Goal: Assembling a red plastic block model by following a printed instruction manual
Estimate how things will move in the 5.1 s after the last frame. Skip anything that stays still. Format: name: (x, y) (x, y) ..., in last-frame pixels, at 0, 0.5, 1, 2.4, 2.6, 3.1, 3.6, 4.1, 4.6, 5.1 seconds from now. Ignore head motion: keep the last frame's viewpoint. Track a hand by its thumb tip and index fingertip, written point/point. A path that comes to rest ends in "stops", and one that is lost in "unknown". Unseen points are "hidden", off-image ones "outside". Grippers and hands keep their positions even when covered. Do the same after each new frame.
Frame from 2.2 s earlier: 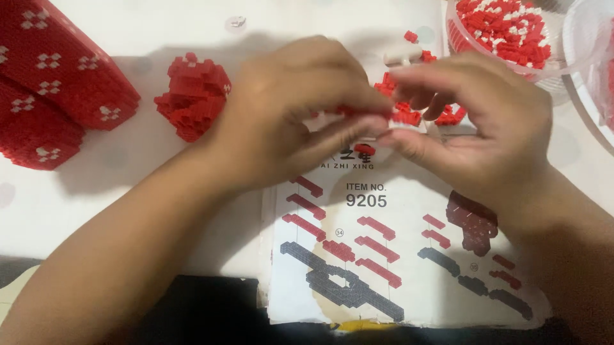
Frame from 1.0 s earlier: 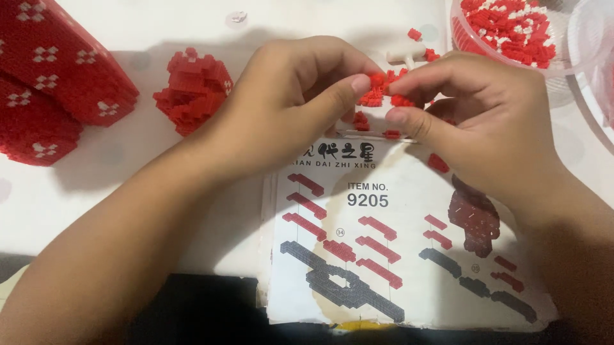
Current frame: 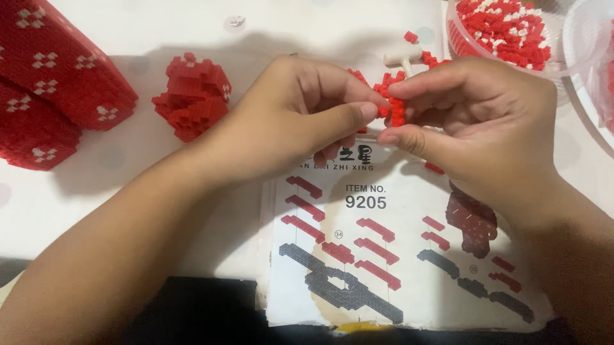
long red block strip assembly: (383, 111) (384, 113) (385, 115) (381, 103) (384, 106) (384, 112) (384, 114) (383, 118) (360, 50) (369, 85)
small red block piece: (397, 112) (396, 114) (396, 116) (388, 103) (391, 102) (396, 105) (397, 106) (396, 110) hidden hidden
left hand: (377, 108)/(384, 130) (379, 112)/(382, 134) (379, 113)/(382, 135) (375, 108)/(382, 114) (379, 108)/(379, 119) (376, 107)/(388, 122) (375, 108)/(387, 124) (375, 116)/(385, 130) (340, 47)/(337, 76) (361, 91)/(364, 101)
right hand: (378, 144)/(398, 89) (376, 142)/(398, 93) (378, 143)/(400, 94) (385, 115)/(392, 78) (384, 113)/(392, 107) (393, 113)/(403, 113) (396, 116)/(404, 116) (396, 120)/(402, 119) (401, 91)/(404, 84) (385, 135)/(392, 114)

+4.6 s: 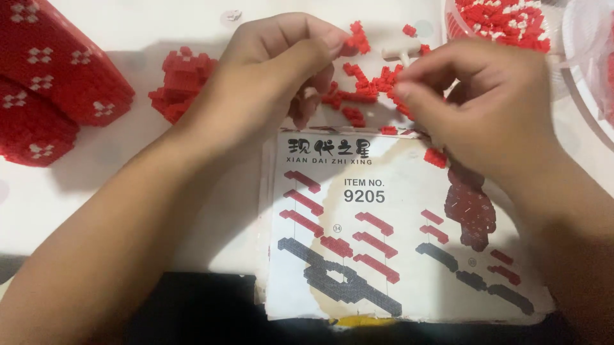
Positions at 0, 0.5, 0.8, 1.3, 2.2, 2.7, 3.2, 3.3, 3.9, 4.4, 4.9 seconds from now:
long red block strip assembly: (356, 40) (366, 76) (364, 91) (368, 97) (371, 100) (374, 103) (378, 104) stops
tiny red block: (388, 130) (385, 130) (383, 130) (397, 99) (384, 106) (384, 114) (384, 110) (385, 110) stops
left hand: (336, 38)/(333, 67) (358, 83)/(361, 93) (360, 84)/(350, 110) (368, 100)/(367, 114) (369, 101)/(362, 125) (378, 105)/(357, 130) (379, 104)/(368, 127) (380, 107)/(364, 128) (373, 106)/(367, 127) (375, 108)/(365, 130) (377, 112)/(373, 130)
right hand: (398, 83)/(401, 76) (383, 129)/(389, 107) (390, 134)/(387, 127) (395, 103)/(395, 84) (376, 121)/(389, 91) (372, 133)/(380, 97) (381, 119)/(381, 97) (382, 119)/(384, 97) (387, 111)/(389, 97) stops

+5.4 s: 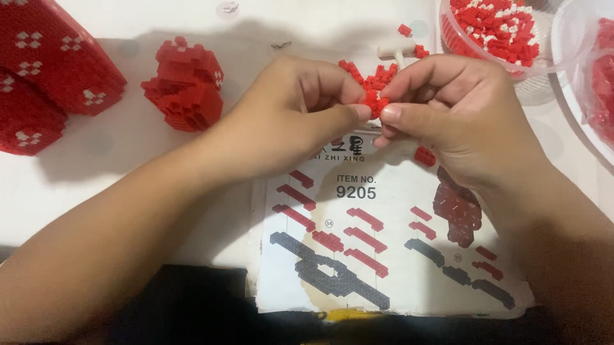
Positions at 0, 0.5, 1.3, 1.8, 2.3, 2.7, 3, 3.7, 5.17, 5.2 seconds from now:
long red block strip assembly: (373, 104) (375, 103) (376, 110) (376, 112) (376, 114) (375, 115) (379, 125) (361, 116) (325, 47) (320, 37)
left hand: (370, 112)/(371, 132) (376, 109)/(374, 131) (374, 113)/(370, 136) (375, 118)/(372, 137) (375, 119)/(369, 137) (376, 121)/(368, 140) (373, 127)/(374, 146) (368, 125)/(370, 145) (317, 6)/(320, 39) outside/(319, 32)
right hand: (379, 113)/(386, 98) (380, 115)/(386, 96) (385, 109)/(386, 112) (383, 110)/(385, 113) (384, 113)/(385, 117) (380, 113)/(384, 117) (391, 125)/(393, 131) (372, 123)/(376, 111) (382, 91)/(381, 85) (383, 90)/(382, 84)

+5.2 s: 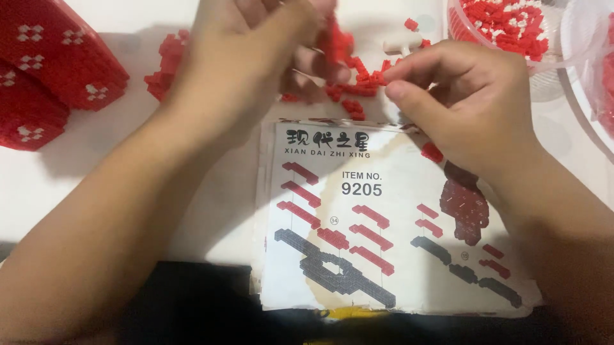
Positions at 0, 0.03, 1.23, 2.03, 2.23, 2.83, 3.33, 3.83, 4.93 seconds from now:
long red block strip assembly: (333, 40) (328, 30) (324, 8) (335, 41) (348, 46) (343, 50) (313, 20) (320, 13) (343, 43)
left hand: outside/(328, 32) outside/(327, 25) (317, 23)/outside (343, 86)/(346, 74) (346, 113)/(363, 70) (329, 108)/(361, 70) (333, 40)/(339, 1) (335, 48)/(344, 20) (368, 90)/(372, 40)
right hand: (389, 87)/(389, 80) (390, 85)/(390, 80) (380, 102)/(370, 76) (414, 116)/(410, 88) (406, 120)/(403, 109) (410, 97)/(411, 84) (417, 85)/(424, 76) (376, 102)/(368, 75) (384, 97)/(383, 88)

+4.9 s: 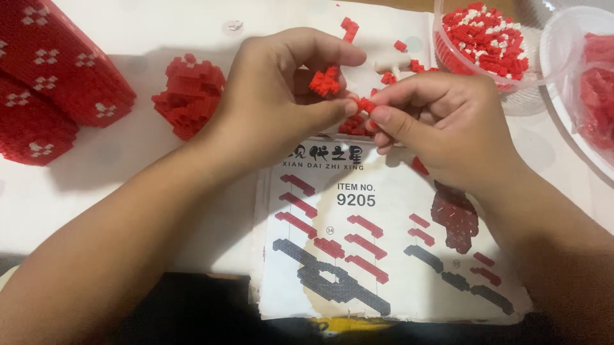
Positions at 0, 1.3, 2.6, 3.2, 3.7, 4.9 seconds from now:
long red block strip assembly: (334, 65) (333, 54) (331, 62) (377, 79) (377, 64) (371, 77)
short red block bar: (366, 105) (363, 93) (372, 99) (391, 118) (390, 111) (374, 111)
left hand: (358, 107)/(360, 63) (344, 97)/(358, 46) (354, 115)/(351, 75) (372, 117)/(376, 106) (371, 111)/(374, 97) (377, 128)/(383, 103)
right hand: (373, 113)/(372, 105) (373, 108)/(371, 93) (381, 112)/(378, 73) (388, 118)/(399, 92) (394, 118)/(398, 94) (387, 115)/(386, 96)

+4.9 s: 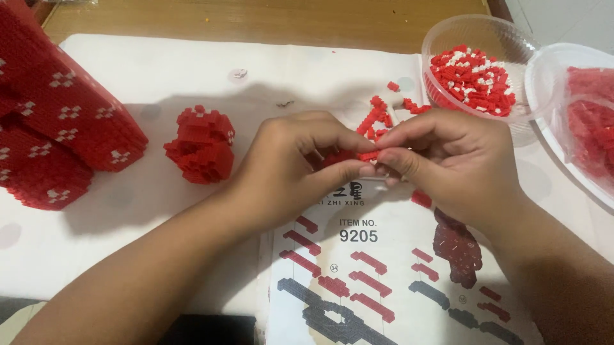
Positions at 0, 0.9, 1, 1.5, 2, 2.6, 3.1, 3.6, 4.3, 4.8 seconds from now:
long red block strip assembly: (365, 127) (347, 105) (348, 110) (326, 92) (326, 100) (346, 105) (366, 126) (365, 126) (370, 125) (367, 134)
short red block bar: (369, 155) (390, 134) (391, 135) (413, 117) (410, 123) (392, 128) (373, 155) (369, 149) (375, 146) (372, 154)
left hand: (373, 172)/(378, 149) (355, 146)/(346, 108) (356, 152)/(349, 112) (336, 119)/(328, 94) (330, 112)/(331, 95) (349, 137)/(350, 115) (364, 172)/(365, 136) (364, 166)/(365, 132) (364, 166)/(369, 133) (362, 176)/(369, 148)
right hand: (382, 157)/(381, 140) (387, 140)/(392, 128) (387, 141)/(387, 128) (406, 112)/(417, 98) (416, 109)/(423, 99) (397, 128)/(400, 116) (378, 150)/(387, 135) (369, 161)/(376, 137) (375, 154)/(378, 143) (375, 168)/(370, 161)

